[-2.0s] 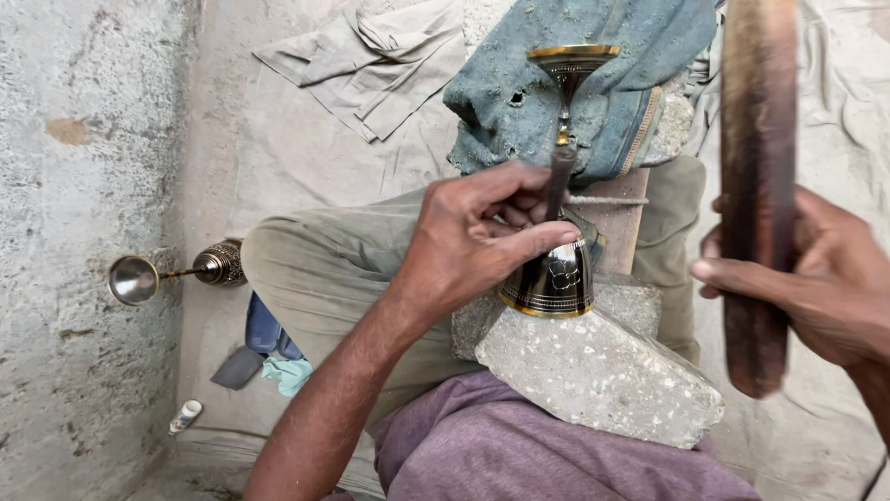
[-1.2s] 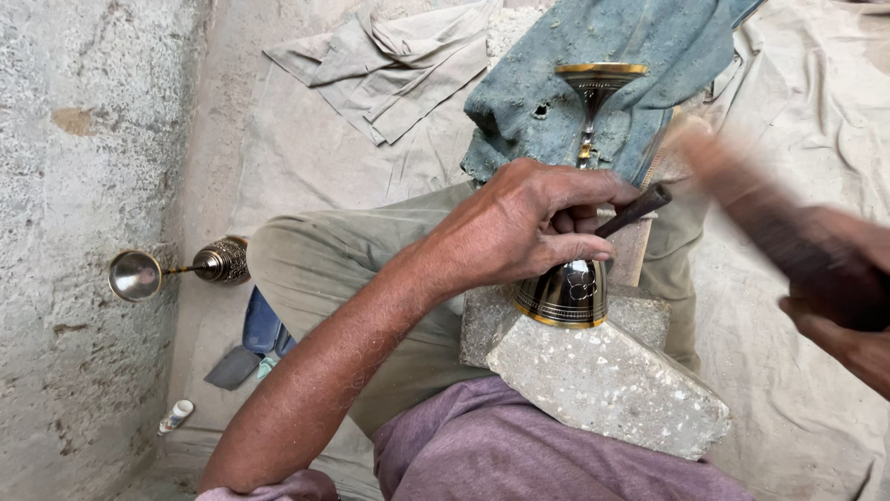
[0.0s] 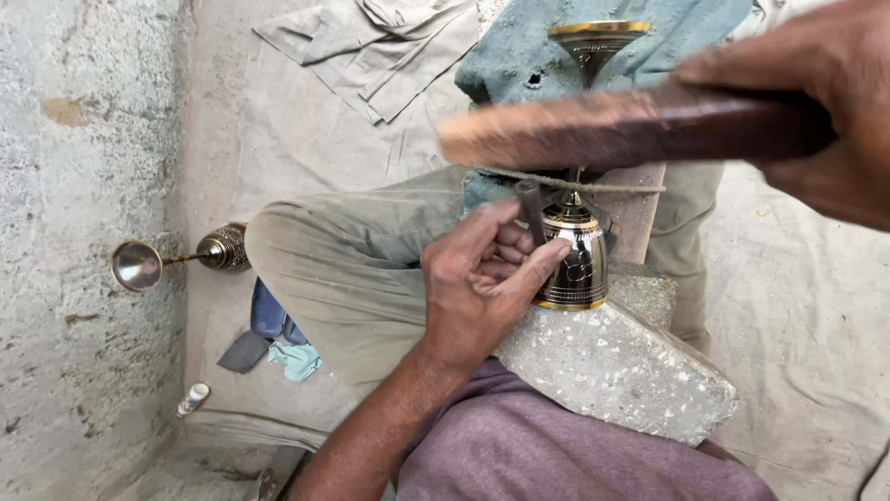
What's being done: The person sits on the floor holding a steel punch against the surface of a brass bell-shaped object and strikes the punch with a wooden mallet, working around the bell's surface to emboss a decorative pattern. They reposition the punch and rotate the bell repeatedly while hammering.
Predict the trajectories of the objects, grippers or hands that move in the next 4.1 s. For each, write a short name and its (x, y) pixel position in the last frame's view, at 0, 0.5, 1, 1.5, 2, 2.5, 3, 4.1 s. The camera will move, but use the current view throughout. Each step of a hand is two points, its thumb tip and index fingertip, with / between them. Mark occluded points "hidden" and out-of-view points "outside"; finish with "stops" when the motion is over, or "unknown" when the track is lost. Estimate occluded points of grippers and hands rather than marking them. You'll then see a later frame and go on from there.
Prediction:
steel punch: (533, 213) (528, 254) (624, 205) (644, 208) (682, 194) (723, 205) (731, 221) (639, 221)
wooden stick mallet: (637, 128) (697, 198) outside outside outside (869, 193) (839, 211) (775, 356)
left hand: (563, 246)/(540, 206) (567, 272)/(536, 254) (660, 228)/(624, 228) (675, 226)/(646, 220) (690, 227)/(681, 189) (708, 248)/(714, 199) (713, 260)/(728, 206) (637, 263)/(634, 213)
right hand: (749, 150)/(686, 81) (756, 167)/(720, 101) (856, 169)/(879, 76) outside/(889, 70) (837, 185)/(831, 99) (814, 256)/(796, 185) (787, 280)/(782, 220) (706, 378)/(742, 323)

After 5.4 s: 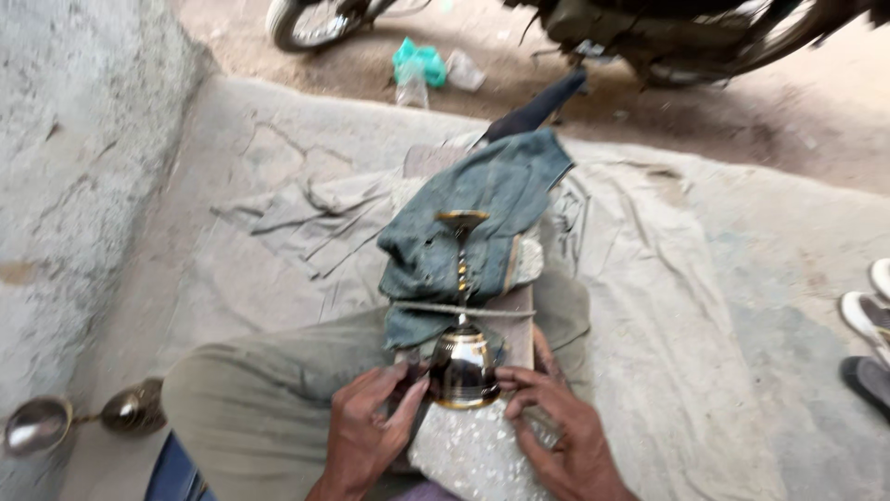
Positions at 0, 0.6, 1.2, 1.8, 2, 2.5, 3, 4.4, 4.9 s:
steel punch: (414, 373) (410, 356) (402, 355) (391, 370) (393, 373) (396, 364) (396, 364) (420, 314) (424, 312)
wooden stick mallet: (547, 359) (547, 359) (547, 359) (547, 359) (547, 359) (547, 359) (547, 359) (608, 390) (612, 287)
black and brass goblet: (462, 320) (459, 307) (457, 304) (451, 317) (451, 316) (453, 314) (453, 314) (449, 296) (449, 296)
left hand: (418, 385)/(408, 369) (419, 374)/(415, 349) (417, 372)/(415, 350) (410, 386)/(409, 361) (411, 386)/(410, 364) (415, 382)/(415, 358) (415, 382)/(415, 360) (427, 349)/(422, 302) (418, 353)/(423, 296)
right hand: (518, 419)/(515, 409) (508, 400)/(509, 399) (508, 400)/(509, 381) (499, 426)/(503, 420) (497, 427)/(501, 419) (503, 434)/(500, 420) (504, 436)/(501, 420) (601, 452)/(619, 386) (601, 355)/(607, 324)

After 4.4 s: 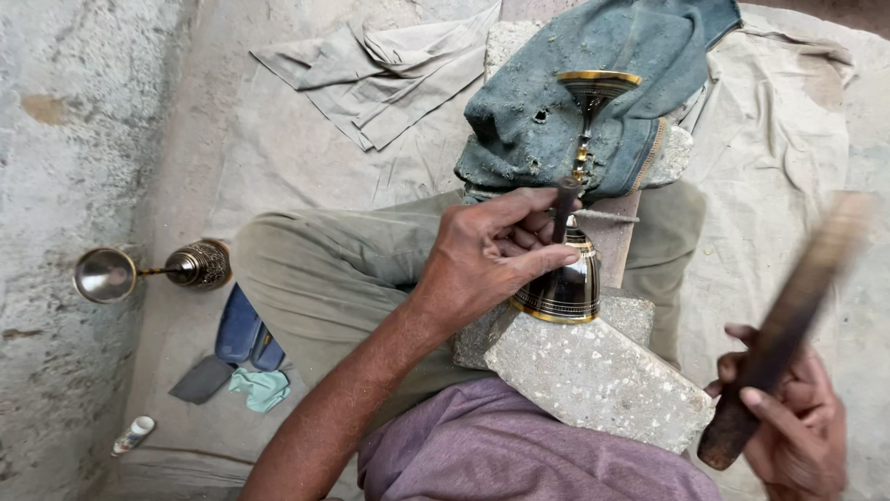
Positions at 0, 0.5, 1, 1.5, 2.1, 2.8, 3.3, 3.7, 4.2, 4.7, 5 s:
steel punch: (562, 214) (578, 212) (517, 193) (600, 229) (512, 205) (558, 208) (607, 280) (581, 299) (511, 248) (633, 228) (680, 255)
wooden stick mallet: (786, 331) (847, 206) (815, 102) (878, 314) (815, 305) (765, 178) (856, 340) (843, 404) (619, 265) (778, 241) (808, 283)
left hand: (569, 257)/(564, 199) (562, 261)/(580, 192) (540, 225)/(524, 187) (580, 266)/(599, 209) (540, 235)/(522, 215) (553, 248)/(552, 195) (570, 301)/(598, 273) (543, 309)/(577, 286) (512, 278)/(515, 237) (621, 269)/(635, 211) (641, 271)/(672, 239)
right hand: (728, 387)/(759, 321) (760, 286)/(776, 250) (753, 158)/(742, 113) (786, 323)/(808, 301) (800, 250)/(836, 239) (777, 249)/(803, 212) (776, 363)/(816, 367) (752, 391)/(796, 364) (635, 341)/(643, 313) (729, 311)/(746, 262) (726, 341)/(748, 322)

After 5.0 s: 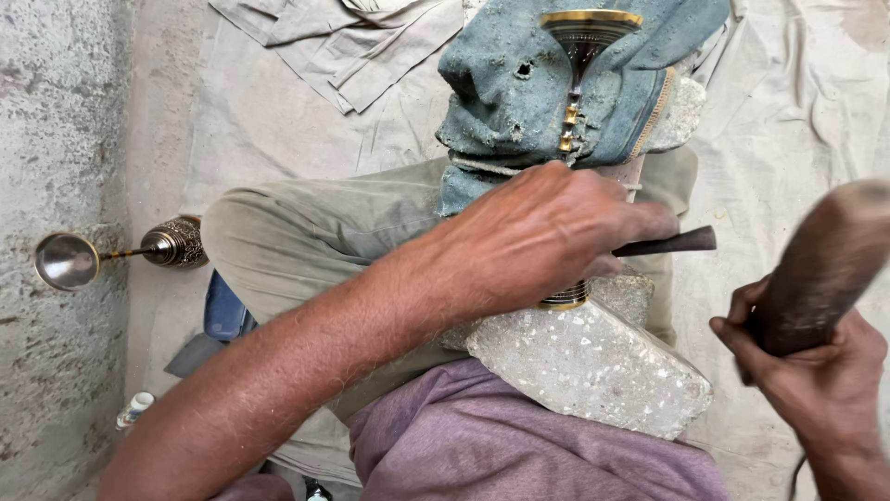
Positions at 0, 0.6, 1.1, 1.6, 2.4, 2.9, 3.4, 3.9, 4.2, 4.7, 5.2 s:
steel punch: (665, 244) (653, 281) (614, 242) (538, 201) (499, 232) (558, 213) (622, 193) (684, 229) (683, 241) (673, 244) (611, 176)
wooden stick mallet: (816, 271) (825, 348) (831, 343) (831, 29) (633, 152) (512, 219) (848, 205) (737, 261) (758, 278) (806, 306) (842, 189)
left hand: (620, 261)/(657, 225) (601, 297)/(645, 264) (581, 283)/(621, 223) (545, 247)/(532, 188) (530, 254)/(502, 231) (525, 275)/(494, 271) (611, 247)/(623, 180) (639, 258)/(697, 212) (638, 267)/(706, 227) (631, 264)/(698, 226) (602, 227)/(604, 155)
right hand: (720, 326)/(746, 306) (746, 331)/(769, 329) (778, 309)/(820, 289) (759, 156)/(749, 135) (739, 142)/(684, 113) (683, 178)/(651, 120) (748, 285)/(784, 249) (688, 302)/(707, 299) (731, 297)/(746, 300) (732, 286)/(752, 289) (771, 206)/(786, 171)

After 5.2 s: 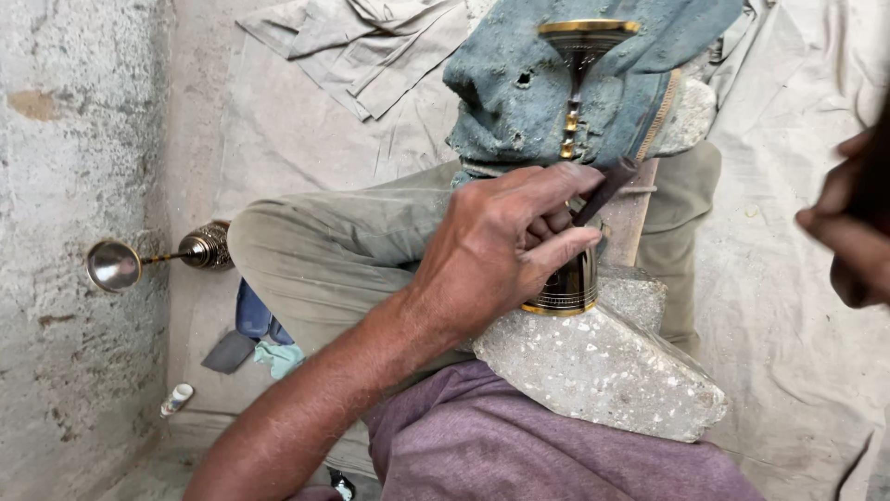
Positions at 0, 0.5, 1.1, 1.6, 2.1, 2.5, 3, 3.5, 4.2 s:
steel punch: (604, 192) (562, 189) (532, 207) (542, 203) (583, 197) (584, 199) (646, 209) (681, 238) (659, 299)
wooden stick mallet: (871, 195) (796, 61) (860, 54) (676, 51) (716, 83) (768, 60) (800, 160) (766, 260) (836, 352)
left hand: (595, 243)/(595, 172) (572, 236)/(550, 183) (572, 229)/(545, 214) (581, 228)/(546, 220) (602, 242)/(579, 198) (603, 239)/(580, 203) (627, 256)/(637, 195) (638, 274)/(667, 228) (603, 313)/(656, 283)
right hand: (793, 211)/(808, 176) (780, 137)/(773, 97) (836, 127)/(821, 90) (849, 76)/(846, 28) (876, 172)/(801, 111) (859, 160)/(812, 109) (817, 256)/(825, 242) (736, 314)/(754, 302) (737, 324)/(765, 323)

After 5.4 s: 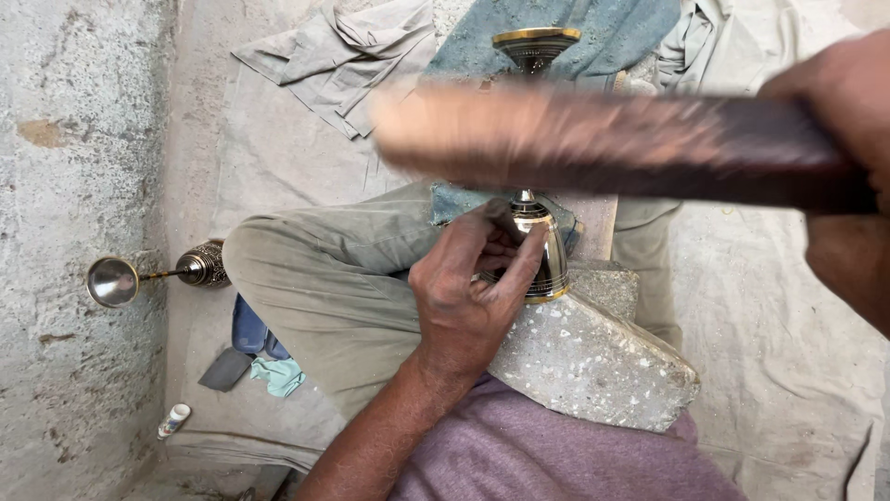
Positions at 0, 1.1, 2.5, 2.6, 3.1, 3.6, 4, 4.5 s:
steel punch: (509, 227) (586, 201) (606, 262) (608, 272) (506, 179) (427, 192) (442, 177) (471, 173)
wooden stick mallet: (626, 143) (850, 143) (765, 301) (787, 308) (777, 337) (645, 64) (556, 50) hidden
left hand: (540, 233)/(511, 213) (576, 244)/(577, 191) (565, 282)/(604, 248) (564, 282)/(602, 256) (508, 224)/(504, 169) (463, 206)/(443, 198) (473, 202)/(447, 197) (494, 210)/(473, 165)
right hand: (786, 164)/(765, 131) (783, 252)/(793, 229) (708, 317)/(732, 304) (708, 313)/(728, 314) (703, 311)/(735, 320) (731, 113)/(734, 89) (671, 46)/(632, 20) (800, 179)/(820, 141)

